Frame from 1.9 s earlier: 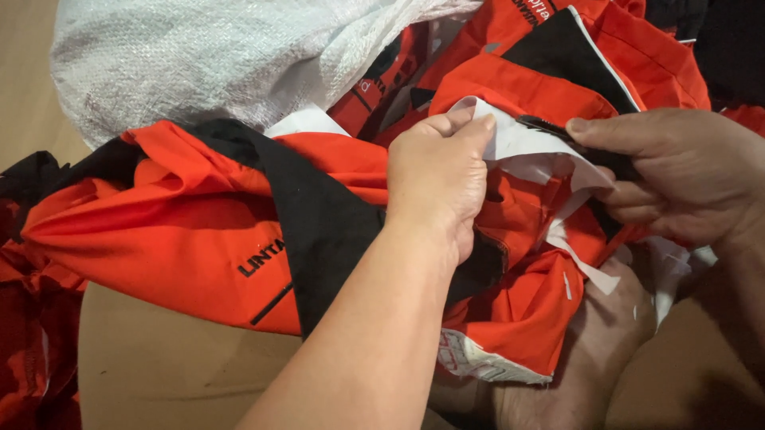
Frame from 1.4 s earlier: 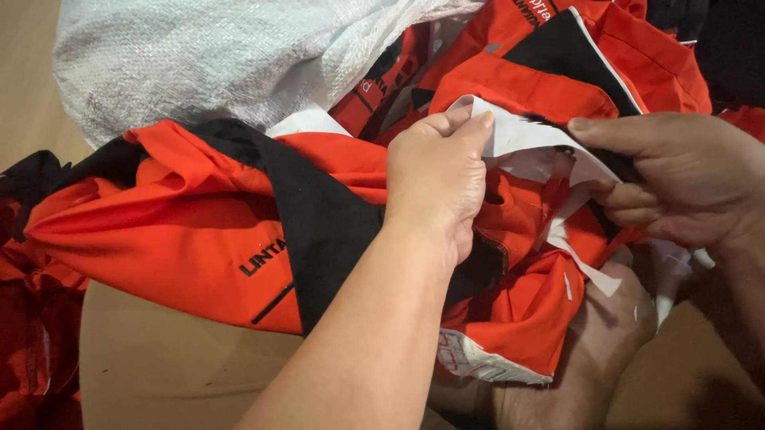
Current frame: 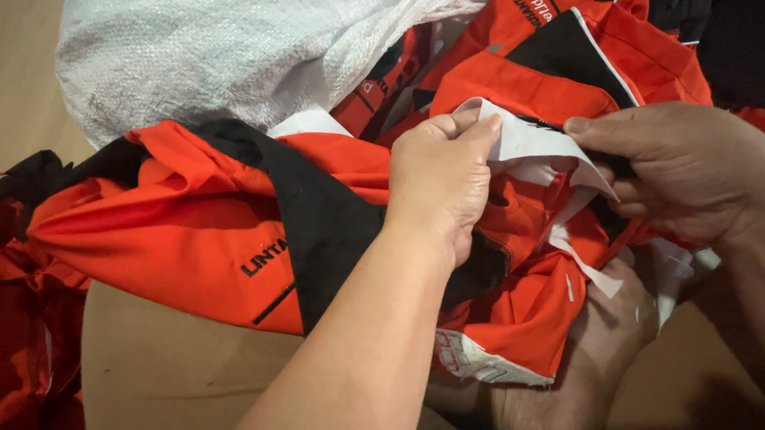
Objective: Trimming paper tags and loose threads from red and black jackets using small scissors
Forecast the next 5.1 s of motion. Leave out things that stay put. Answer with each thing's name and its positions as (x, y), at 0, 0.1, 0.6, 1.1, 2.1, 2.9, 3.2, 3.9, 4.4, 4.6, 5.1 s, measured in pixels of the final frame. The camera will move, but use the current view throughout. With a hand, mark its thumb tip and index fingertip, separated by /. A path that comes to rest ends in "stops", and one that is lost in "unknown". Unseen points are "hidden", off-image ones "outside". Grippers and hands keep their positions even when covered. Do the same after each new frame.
small black scissors: (578, 146) (578, 146) (577, 144) (577, 142) (574, 139) (575, 141) (571, 141) (564, 139) (562, 148) (551, 142) (536, 135)
white embroidery backing paper: (531, 141) (530, 141) (533, 147) (534, 147) (540, 149) (541, 152) (539, 155) (558, 171) (546, 170) stops
left hand: (496, 120)/(496, 114) (496, 122)/(495, 115) (500, 123)/(504, 120) (499, 120)/(503, 119) (510, 131)/(515, 142) (515, 123)/(511, 127) (509, 127)/(507, 138) (517, 141)/(520, 152) (500, 140)/(492, 121) (502, 148)/(505, 131) (500, 155)/(501, 121)
right hand: (569, 122)/(596, 166) (565, 123)/(599, 161) (563, 123)/(596, 164) (566, 119)/(600, 163) (561, 116)/(600, 153) (565, 118)/(609, 169) (555, 122)/(594, 166) (555, 117)/(590, 154) (553, 130)/(570, 164) (550, 126)/(560, 163) (543, 132)/(532, 166)

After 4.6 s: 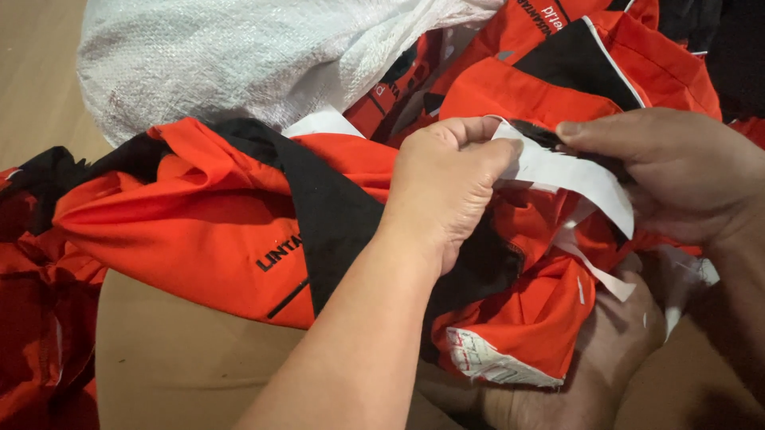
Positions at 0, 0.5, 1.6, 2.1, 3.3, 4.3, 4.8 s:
small black scissors: (562, 147) (546, 140) (557, 147) (563, 149) (616, 85) (588, 165) (582, 168)
white embroidery backing paper: (559, 171) (561, 168) (561, 175) (522, 199) (537, 132) (523, 153) (522, 154)
left hand: (515, 151)/(518, 135) (514, 157)/(513, 125) (510, 148)/(509, 170) (497, 121)/(496, 139) (502, 107)/(509, 115) (538, 155)/(520, 153) (539, 160)/(522, 154)
right hand: (560, 131)/(571, 168) (553, 137)/(542, 170) (557, 137)/(542, 152) (564, 131)/(552, 174) (561, 99)/(576, 112) (591, 155)/(563, 204) (586, 155)/(560, 196)

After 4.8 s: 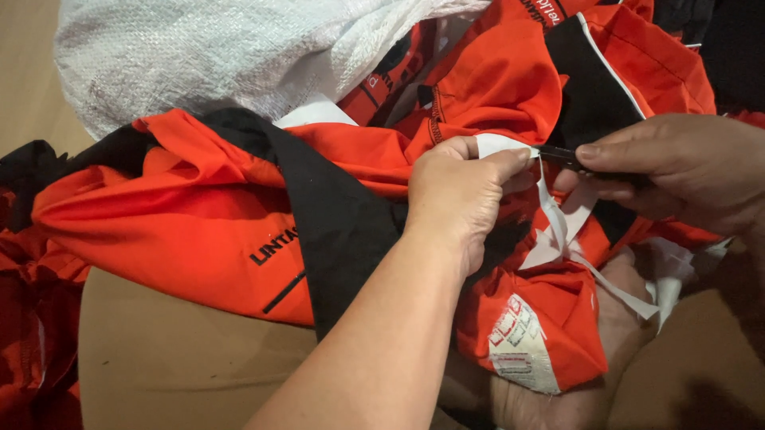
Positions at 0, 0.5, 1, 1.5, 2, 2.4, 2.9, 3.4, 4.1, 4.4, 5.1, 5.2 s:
small black scissors: (576, 161) (576, 161) (575, 165) (573, 162) (569, 162) (574, 161) (563, 161) stops
white embroidery backing paper: (516, 147) (516, 145) (519, 147) (517, 145) (519, 147) (518, 148) (521, 153) (520, 152) (521, 158) (521, 159) stops
left hand: (534, 153)/(517, 147) (537, 150)/(520, 146) (536, 156)/(514, 167) (539, 153)/(495, 176) (539, 154)/(526, 161) (539, 156)/(529, 153) (541, 165)/(534, 166) (545, 163)/(536, 158) (549, 169)/(541, 165) (548, 172)/(542, 163) (547, 176)/(542, 177) (545, 178)/(541, 170)
right hand: (580, 148)/(554, 190) (576, 150)/(560, 194) (572, 154)/(558, 198) (574, 153)/(559, 193) (568, 150)/(557, 194) (568, 150)/(591, 187) (561, 154)/(589, 185) (557, 152)/(586, 187) (551, 148)/(584, 188) (547, 150)/(585, 186) (549, 146)/(584, 180) (547, 142)/(558, 184)

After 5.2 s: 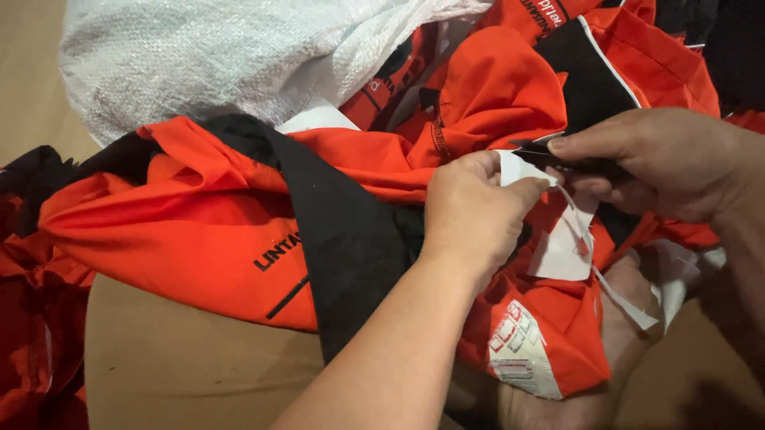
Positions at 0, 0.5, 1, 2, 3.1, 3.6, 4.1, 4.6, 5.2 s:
small black scissors: (562, 160) (563, 160) (561, 160) (608, 124) (577, 91) (577, 70) (581, 88) (604, 130) (588, 143)
white embroidery backing paper: (524, 167) (522, 172) (519, 176) (506, 58) (476, 107) (477, 53) (444, 100) (453, 101) (459, 104)
left hand: (546, 180)/(543, 173) (540, 184)/(538, 175) (537, 189)/(531, 188) (482, 92)/(484, 114) (389, 70)/(462, 123) (611, 105)/(583, 164) (531, 86)/(512, 150) (511, 129)/(502, 137) (519, 131)/(510, 140)
right hand: (548, 144)/(559, 186) (545, 148)/(556, 188) (556, 156)/(551, 182) (595, 76)/(571, 130) (542, 109)/(557, 108) (532, 129)/(560, 119) (529, 112)/(538, 106) (607, 102)/(568, 159) (586, 113)/(556, 175)

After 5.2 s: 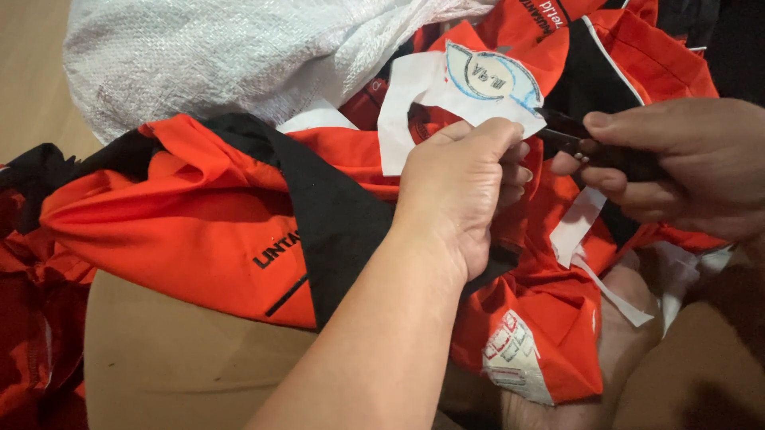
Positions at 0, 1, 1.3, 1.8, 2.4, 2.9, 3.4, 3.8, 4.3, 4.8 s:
white embroidery backing paper: (459, 104) (472, 95) (470, 94) (470, 94) (471, 96) (475, 96) (478, 96) (478, 95) (490, 94) (491, 92)
left hand: (518, 131)/(510, 140) (536, 137)/(501, 156) (541, 141)/(511, 155) (533, 118)/(519, 139) (534, 119)/(510, 139) (540, 131)/(520, 144) (542, 141)/(514, 147) (524, 156)/(504, 162) (534, 156)/(537, 154) (539, 157)/(533, 156)
right hand: (587, 115)/(556, 176) (577, 120)/(567, 159) (574, 122)/(571, 155) (577, 121)/(572, 150) (576, 126)/(562, 161) (578, 121)/(576, 157) (587, 117)/(576, 163) (583, 129)/(559, 169) (585, 134)/(563, 169) (584, 136)/(565, 168)

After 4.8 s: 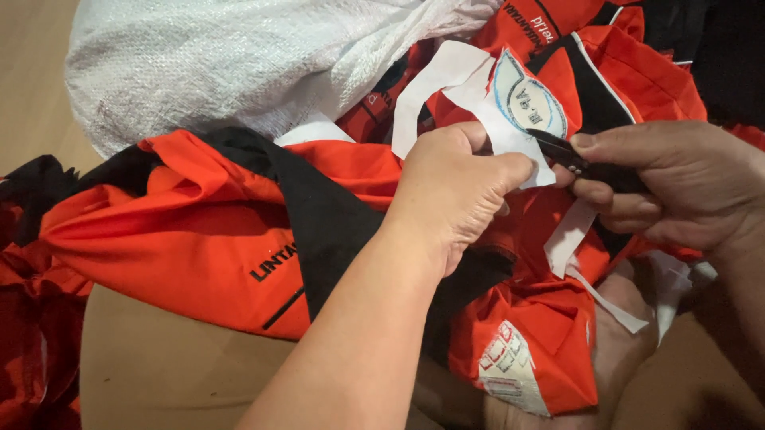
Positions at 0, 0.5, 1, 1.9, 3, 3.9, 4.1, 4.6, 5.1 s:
small black scissors: (576, 159) (580, 163) (577, 160) (568, 158) (542, 163) (540, 166) (539, 168) (543, 167) (570, 151)
white embroidery backing paper: (483, 107) (491, 108) (486, 106) (482, 110) (459, 111) (461, 110) (458, 113) (461, 117) (474, 111)
left hand: (530, 170)/(524, 169) (526, 180)/(512, 179) (532, 172)/(510, 168) (532, 176)/(535, 170) (512, 155)/(451, 116) (493, 134)/(496, 131) (493, 143)/(479, 138) (499, 151)/(499, 149) (514, 141)/(495, 146)
right hand: (575, 148)/(558, 179) (579, 146)/(559, 186) (580, 148)/(566, 183) (565, 146)/(575, 174) (544, 146)/(548, 176) (533, 147)/(552, 188) (532, 151)/(533, 185) (535, 146)/(550, 185) (564, 131)/(567, 172)

